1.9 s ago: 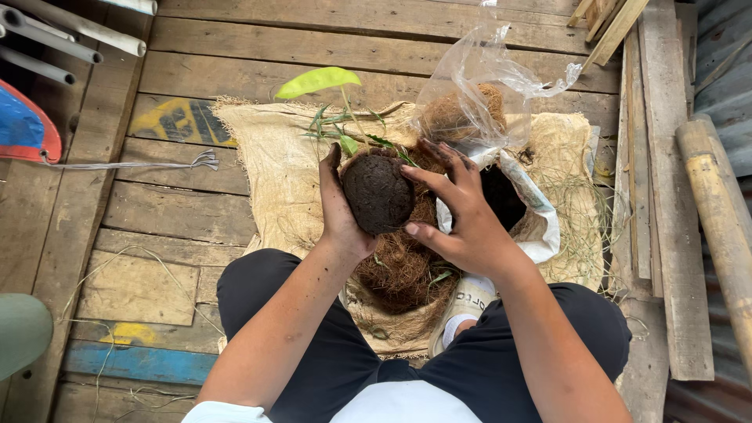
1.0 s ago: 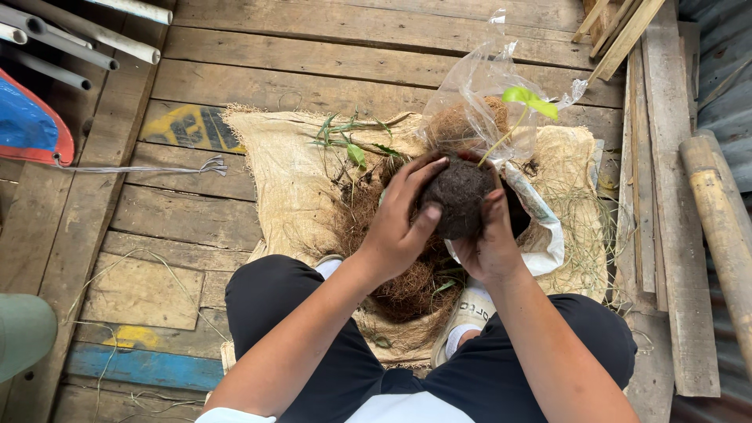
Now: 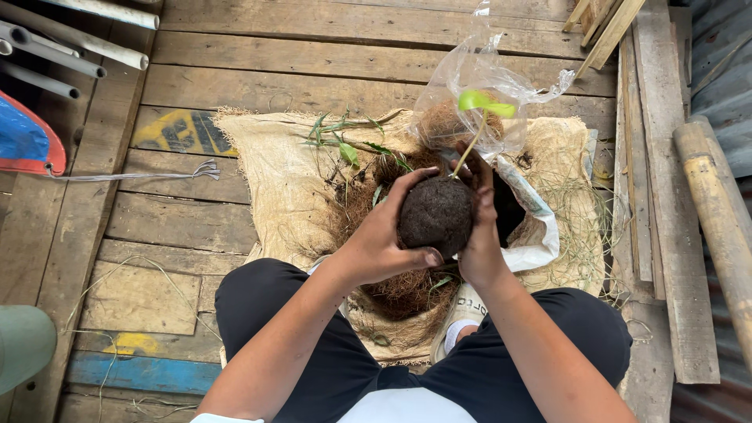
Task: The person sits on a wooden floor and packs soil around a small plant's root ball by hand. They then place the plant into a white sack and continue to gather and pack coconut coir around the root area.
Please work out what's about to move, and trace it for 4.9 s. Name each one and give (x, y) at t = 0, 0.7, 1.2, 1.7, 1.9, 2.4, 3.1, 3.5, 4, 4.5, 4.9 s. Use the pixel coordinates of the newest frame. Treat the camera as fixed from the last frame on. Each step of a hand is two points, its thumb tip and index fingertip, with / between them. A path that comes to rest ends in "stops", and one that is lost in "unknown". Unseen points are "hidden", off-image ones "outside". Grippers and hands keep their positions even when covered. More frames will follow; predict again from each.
soil ball with green seedling: (437, 217) (426, 211) (398, 220) (376, 197) (365, 198) (380, 206) (404, 181) (396, 197) (377, 196) (375, 192) (388, 193)
left hand: (447, 268)/(432, 173) (438, 262)/(415, 171) (340, 175)/(407, 166) (326, 168)/(374, 162) (324, 170)/(361, 161) (312, 166)/(383, 154) (318, 162)/(377, 142) (322, 163)/(393, 156) (303, 164)/(377, 152) (297, 169)/(366, 145) (313, 179)/(377, 159)
right hand: (492, 196)/(467, 152) (440, 221)/(440, 171) (413, 238)/(432, 165) (416, 213)/(414, 189) (382, 256)/(395, 191) (397, 238)/(417, 165) (387, 211)/(432, 150) (415, 212)/(436, 143) (400, 209)/(418, 150) (375, 228)/(407, 165) (401, 225)/(421, 163)

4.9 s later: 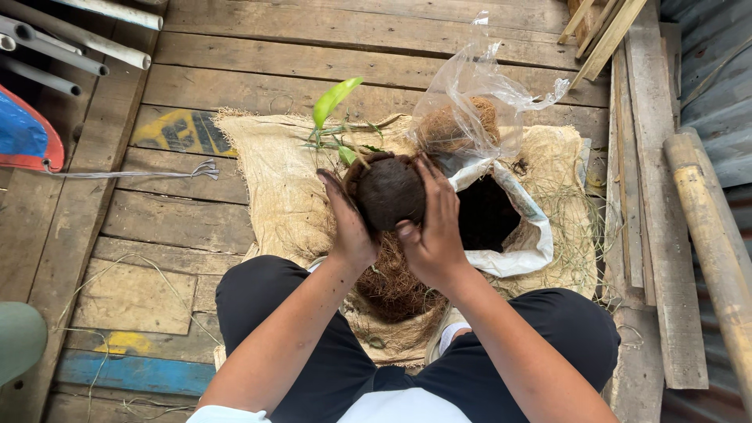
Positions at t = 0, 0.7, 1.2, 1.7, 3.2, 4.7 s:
soil ball with green seedling: (390, 193) (380, 192) (396, 200) (411, 176) (397, 212) (436, 189)
left hand: (317, 178)/(380, 160) (323, 167)/(369, 158) (325, 170)/(395, 165) (332, 164)/(381, 141) (292, 172)/(347, 138) (447, 223)/(424, 161)
right hand: (404, 224)/(424, 164) (420, 211)/(420, 159) (418, 210)/(426, 153) (399, 205)/(434, 152) (408, 216)/(405, 175) (480, 171)/(433, 169)

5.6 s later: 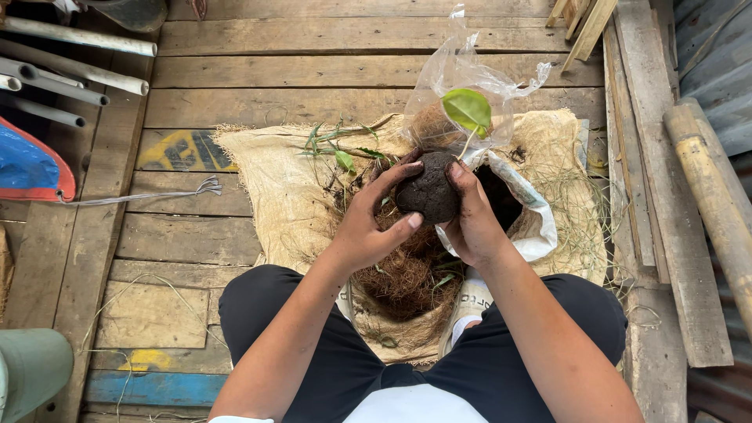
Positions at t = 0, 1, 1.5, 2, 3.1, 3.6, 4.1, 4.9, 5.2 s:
soil ball with green seedling: (429, 188) (431, 195) (429, 197) (404, 194) (422, 184) (422, 188) (398, 221) (377, 212) (378, 237)
left hand: (420, 221)/(417, 170) (424, 217)/(415, 183) (437, 243)/(416, 182) (385, 227)/(371, 164) (423, 242)/(375, 154) (382, 222)/(426, 188) (326, 185)/(377, 163) (333, 190)/(387, 173) (311, 217)/(387, 185)
right hand: (458, 165)/(427, 163) (454, 173)/(437, 162) (458, 169)/(429, 163) (433, 198)/(424, 163) (430, 195)/(443, 136) (426, 221)/(450, 137) (389, 248)/(400, 178) (470, 213)/(477, 197) (480, 201)/(494, 183)

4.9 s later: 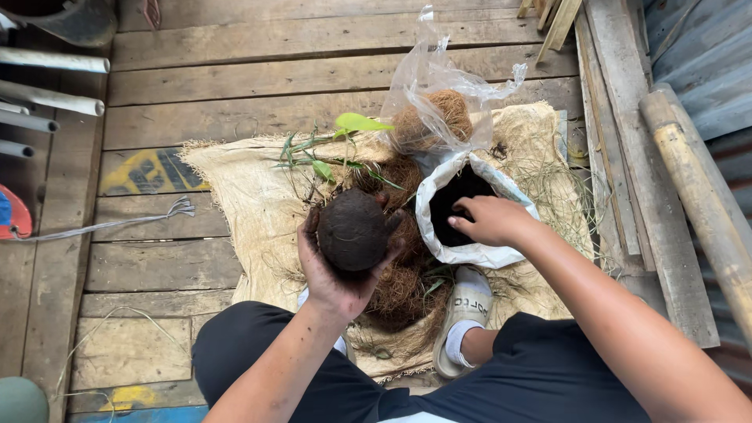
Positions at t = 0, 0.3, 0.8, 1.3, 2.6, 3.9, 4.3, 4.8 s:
soil ball with green seedling: (353, 231) (350, 261) (290, 316) (275, 333) (322, 265) (331, 248) (348, 218) (366, 199)
handful of dark soil: hidden hidden hidden hidden (484, 219) (499, 201) (516, 176) (505, 152)
left hand: (306, 213)/(361, 191) (277, 249)/(357, 206) (225, 337)/(288, 256) (202, 348)/(282, 269) (280, 259)/(318, 237) (291, 242)/(318, 226) (311, 211)/(344, 199) (332, 188)/(365, 179)
right hand: (451, 223)/(457, 205) (462, 208)/(475, 189) (501, 169)/(516, 153) (519, 144)/(526, 136) (481, 203)/(478, 207) (493, 198)/(495, 186) (506, 179)/(511, 167) (493, 162)/(498, 134)

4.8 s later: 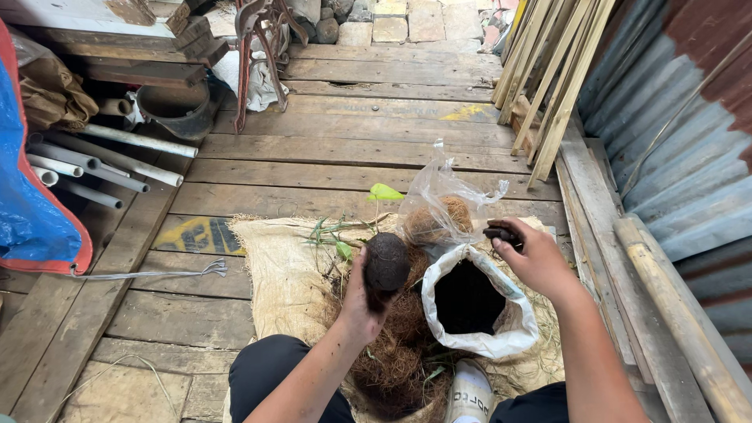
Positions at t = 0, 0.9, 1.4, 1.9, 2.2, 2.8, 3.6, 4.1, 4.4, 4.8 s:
soil ball with green seedling: (385, 262) (396, 269) (402, 266) (413, 271) (408, 279) (400, 281) (392, 287) (399, 285) stops
handful of dark soil: (503, 236) (467, 245) (475, 240) (457, 249) (439, 266) hidden hidden hidden hidden hidden
left hand: (360, 248)/(385, 247) (355, 249)/(391, 244) (376, 242)/(408, 248) (398, 259)/(408, 250) (384, 250)/(408, 262) (379, 254)/(401, 256) (370, 255)/(386, 257) (373, 252)/(397, 252) (361, 253)/(384, 243) (360, 252)/(388, 248)
right hand: (493, 243)/(497, 222) (465, 251)/(457, 236) (472, 247)/(473, 226) (453, 260)/(463, 233) (435, 269)/(429, 251) (425, 284)/(412, 260) (413, 295)/(404, 275) (424, 295)/(427, 250) (429, 304)/(417, 262) (403, 305)/(417, 265)

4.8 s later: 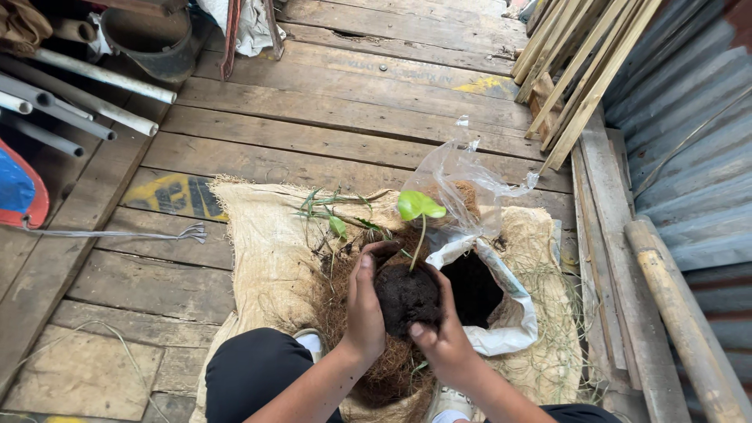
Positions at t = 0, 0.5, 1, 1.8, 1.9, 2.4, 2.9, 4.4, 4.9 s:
soil ball with green seedling: (407, 297) (437, 282) (422, 285) (438, 295) (434, 292) (427, 290) (423, 283) (418, 291) (411, 291)
left hand: (366, 256)/(397, 251) (447, 313)/(424, 245) (426, 297)/(413, 249) (445, 304)/(435, 264) (440, 294)/(431, 260) (415, 284)/(420, 256) (399, 276)/(413, 254) (422, 296)/(416, 261) (410, 294)/(410, 261)
right hand: (410, 320)/(426, 269) (472, 284)/(453, 252) (448, 292)/(443, 255) (460, 294)/(458, 269) (465, 300)/(455, 269) (459, 301)/(445, 261) (428, 294)/(436, 258) (463, 291)/(439, 262) (436, 293)/(439, 254)

